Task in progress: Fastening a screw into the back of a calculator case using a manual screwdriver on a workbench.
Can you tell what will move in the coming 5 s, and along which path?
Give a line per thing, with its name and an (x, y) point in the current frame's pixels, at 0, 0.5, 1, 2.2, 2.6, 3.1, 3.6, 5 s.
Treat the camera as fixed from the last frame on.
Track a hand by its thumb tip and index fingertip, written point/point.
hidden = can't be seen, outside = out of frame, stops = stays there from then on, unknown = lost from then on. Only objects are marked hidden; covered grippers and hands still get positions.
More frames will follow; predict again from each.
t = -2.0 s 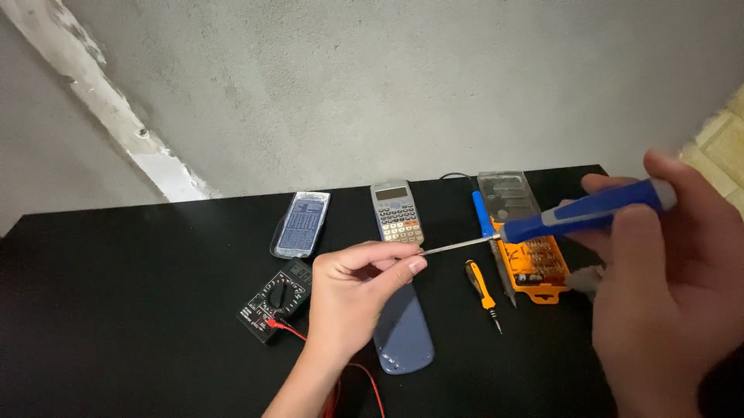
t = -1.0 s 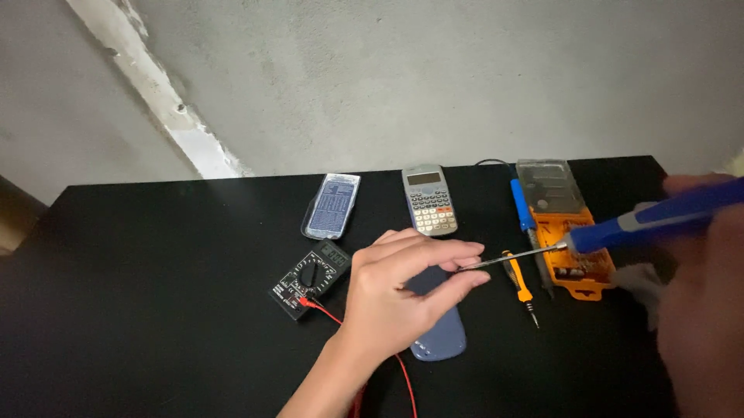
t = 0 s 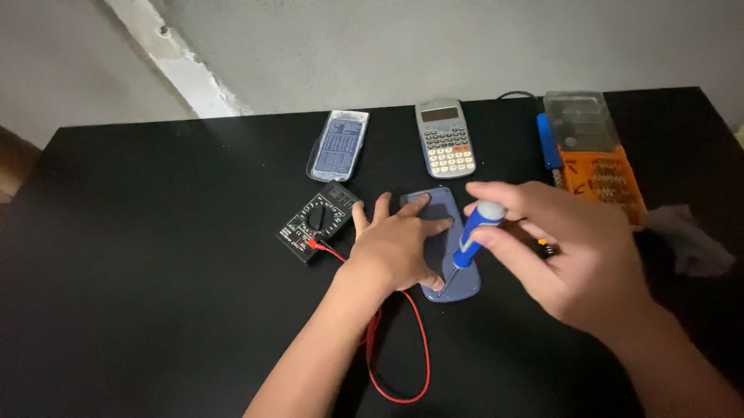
blue and gray screwdriver: (467, 247) (455, 253) (452, 254) (450, 259) (448, 261) (443, 275) (438, 290) (570, 266)
left hand: (441, 287)/(450, 222) (439, 289)/(455, 223) (439, 288)/(451, 226) (439, 291)/(441, 235) (439, 289)/(436, 232) (436, 281)/(453, 226) (411, 269)/(452, 229) (449, 291)/(462, 258)
right hand: (478, 231)/(470, 194) (459, 250)/(453, 208) (452, 257)/(446, 214) (448, 264)/(442, 224) (450, 269)/(438, 230) (437, 291)/(428, 248) (434, 306)/(417, 272) (562, 272)/(558, 252)

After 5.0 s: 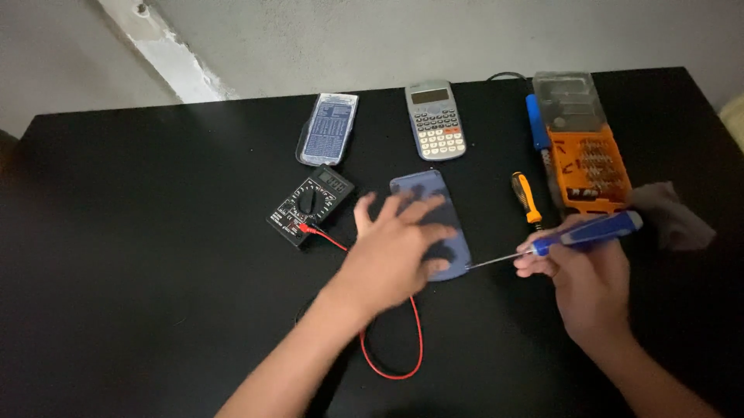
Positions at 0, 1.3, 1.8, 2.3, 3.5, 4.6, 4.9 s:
left hand: (441, 269)/(454, 236) (479, 293)/(472, 296) (483, 292)/(478, 294) (487, 278)/(485, 284) (488, 283)/(484, 282) (484, 280)/(480, 280) (498, 288)/(483, 261)
right hand: (550, 248)/(547, 228) (566, 236)/(562, 239) (571, 230)/(559, 241) (572, 232)/(562, 235) (575, 233)/(571, 231) (569, 234)/(566, 228) (574, 237)/(567, 231)

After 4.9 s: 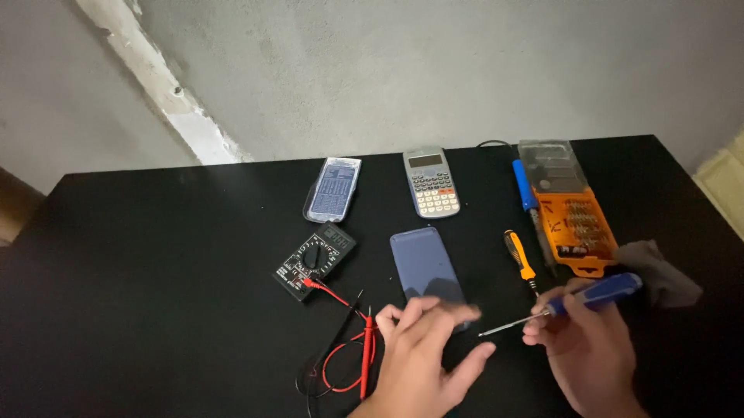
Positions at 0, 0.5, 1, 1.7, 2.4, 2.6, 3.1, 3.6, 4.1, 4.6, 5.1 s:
blue and gray screwdriver: (561, 305) (548, 296) (472, 291) (439, 302) (417, 302) (421, 313) (427, 323) (426, 322) (413, 350) (412, 333) (424, 343)
tiny metal screw: (480, 334) (461, 325) (421, 331) hidden hidden hidden hidden hidden hidden hidden hidden
left hand: (490, 347)/(475, 319) (430, 317)/(439, 284) (433, 314)/(444, 285) (422, 311)/(435, 285) (416, 309)/(421, 272) (424, 308)/(423, 269) (423, 296)/(424, 266) (432, 312)/(445, 288) (435, 282)/(421, 277) (418, 288)/(424, 273) (431, 320)/(442, 286)
right hand: (564, 295)/(557, 289) (539, 292)/(535, 283) (455, 296)/(459, 288) (426, 326)/(426, 252) (425, 296)/(406, 279) (419, 306)/(417, 287) (436, 325)/(414, 308) (425, 350)/(422, 334) (426, 362)/(399, 326) (421, 343)/(389, 313) (433, 353)/(404, 342)

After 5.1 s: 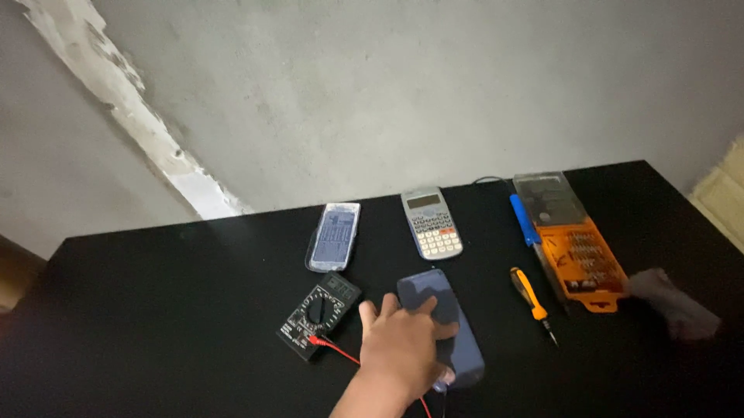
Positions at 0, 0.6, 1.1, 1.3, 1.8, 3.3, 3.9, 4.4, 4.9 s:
left hand: (449, 376)/(457, 336) (449, 331)/(432, 309) (435, 343)/(434, 310) (438, 339)/(434, 315) (447, 342)/(435, 312) (455, 330)/(436, 316) (452, 329)/(435, 307) (432, 367)/(453, 346) (453, 332)/(436, 312)
right hand: (456, 417)/(423, 405) outside outside/(417, 415) outside/(416, 399) outside outside/(391, 416) outside/(416, 416) outside outside/(420, 384)

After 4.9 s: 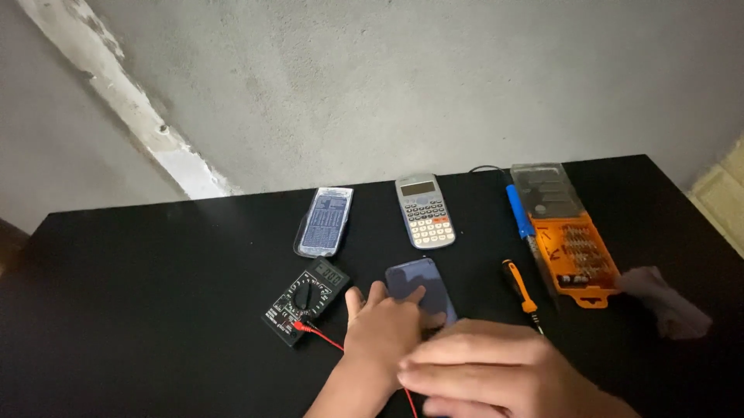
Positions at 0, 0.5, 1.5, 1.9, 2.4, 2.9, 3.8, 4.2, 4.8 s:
blue and gray screwdriver: hidden (418, 381) (419, 383) (419, 383) (422, 399) hidden hidden (426, 398) hidden
left hand: (441, 320)/(425, 299) (420, 344)/(449, 335) (427, 345)/(439, 333) (430, 328)/(432, 335) (420, 326)/(425, 341) (425, 335)/(426, 324) (430, 326)/(422, 311) (427, 325)/(426, 342) (433, 321)/(426, 324)
right hand: (424, 411)/(401, 374) outside/(395, 395) (410, 391)/(394, 371) (422, 394)/(402, 365) (415, 401)/(384, 382) (414, 404)/(397, 380) outside/(390, 394) (410, 411)/(391, 381) (414, 417)/(380, 378)

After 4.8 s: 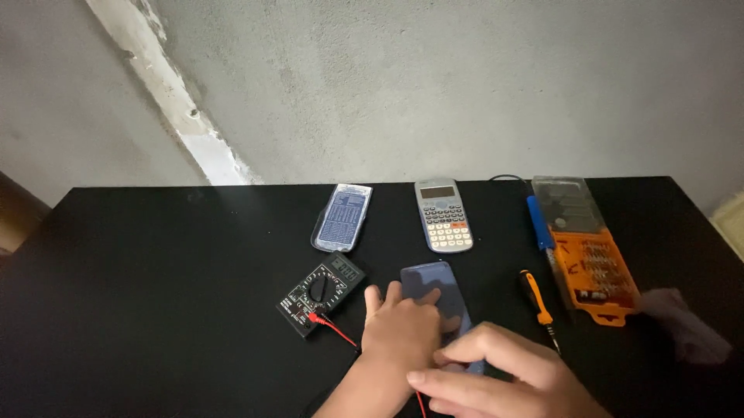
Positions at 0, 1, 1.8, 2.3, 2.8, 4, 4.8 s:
left hand: (449, 323)/(440, 326) (443, 334)/(438, 328) (443, 329)/(442, 325) (432, 331)/(434, 311) (434, 334)/(434, 345) (437, 330)/(441, 310) (431, 333)/(434, 335)
right hand: (433, 412)/(404, 370) (434, 401)/(411, 358) (425, 398)/(407, 365) (438, 401)/(411, 369) (436, 397)/(413, 357) outside/(405, 382) (450, 383)/(416, 345)

